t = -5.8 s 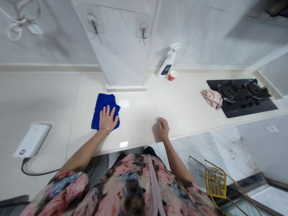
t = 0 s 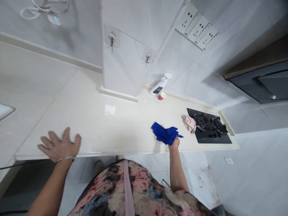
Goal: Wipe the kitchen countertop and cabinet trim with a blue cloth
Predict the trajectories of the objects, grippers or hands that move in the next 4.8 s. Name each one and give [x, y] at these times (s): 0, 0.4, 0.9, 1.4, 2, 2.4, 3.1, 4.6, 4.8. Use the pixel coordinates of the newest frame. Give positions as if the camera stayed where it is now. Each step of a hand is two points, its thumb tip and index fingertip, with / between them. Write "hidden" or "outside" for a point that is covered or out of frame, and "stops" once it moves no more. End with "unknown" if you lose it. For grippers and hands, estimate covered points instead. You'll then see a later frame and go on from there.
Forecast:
blue cloth: [165, 134] [160, 133] [154, 131] [142, 133] [112, 123] [81, 107] [103, 108] [86, 101] [71, 98]

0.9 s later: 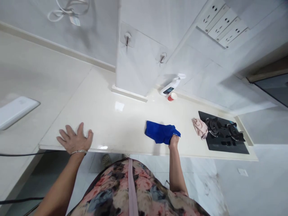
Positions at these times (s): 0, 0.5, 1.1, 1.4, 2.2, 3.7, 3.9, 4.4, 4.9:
blue cloth: [162, 133] [150, 134] [121, 121] [94, 103] [114, 106] [98, 98] [86, 95] [109, 135] [151, 146]
right hand: [173, 129]/[168, 127] [150, 133]/[150, 125] [117, 123]/[114, 114] [89, 104]/[85, 97] [111, 106]/[106, 100] [93, 98]/[91, 91] [80, 95]/[79, 89] [106, 140]/[97, 134] [148, 150]/[141, 143]

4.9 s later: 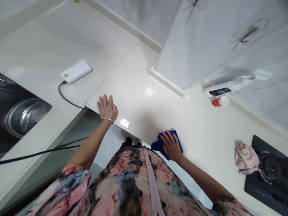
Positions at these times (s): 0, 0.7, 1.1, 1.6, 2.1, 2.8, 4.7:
blue cloth: [167, 143] [126, 116] [155, 136] [167, 143] [125, 121] [177, 151] [191, 89]
right hand: [163, 145]/[159, 135] [119, 117]/[115, 111] [151, 138]/[146, 132] [163, 143]/[164, 133] [116, 128]/[117, 117] [170, 155]/[170, 144] [188, 84]/[188, 80]

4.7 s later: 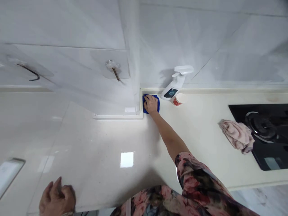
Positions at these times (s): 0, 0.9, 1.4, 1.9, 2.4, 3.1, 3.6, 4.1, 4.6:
blue cloth: [151, 104] [150, 105] [151, 101] [152, 112] [151, 103] [153, 120] [154, 117] [152, 112] [147, 140]
right hand: [146, 101]/[144, 98] [145, 103]/[142, 98] [144, 99]/[142, 96] [146, 112]/[142, 107] [144, 101]/[142, 97] [146, 120]/[141, 115] [149, 120]/[148, 112] [146, 112]/[145, 105] [141, 143]/[137, 135]

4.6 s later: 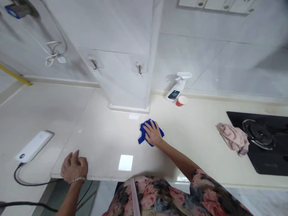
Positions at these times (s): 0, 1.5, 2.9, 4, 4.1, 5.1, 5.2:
blue cloth: [150, 132] [97, 122] [80, 133] [75, 159] [77, 159] [86, 166] [81, 166]
left hand: [80, 156]/[77, 151] [81, 162]/[79, 155] [71, 167]/[77, 159] [77, 195]/[85, 191] outside [14, 198]/[6, 194] [19, 195]/[8, 193]
right hand: [145, 134]/[142, 126] [91, 125]/[87, 118] [76, 136]/[72, 130] [75, 163]/[64, 164] [76, 164]/[66, 165] [86, 173]/[74, 174] [81, 174]/[70, 175]

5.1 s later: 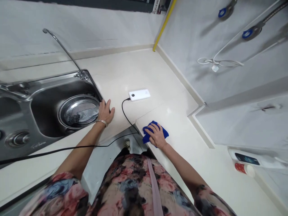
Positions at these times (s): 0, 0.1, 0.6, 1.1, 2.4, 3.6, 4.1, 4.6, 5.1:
blue cloth: [154, 133] [151, 129] [148, 126] [146, 124] [152, 130] [148, 127] [150, 128] [149, 126] [152, 119]
right hand: [150, 136]/[144, 130] [147, 134]/[142, 127] [142, 130]/[136, 126] [142, 128]/[136, 123] [149, 135]/[141, 129] [140, 128]/[138, 127] [142, 129]/[139, 128] [141, 128]/[138, 127] [146, 117]/[144, 115]

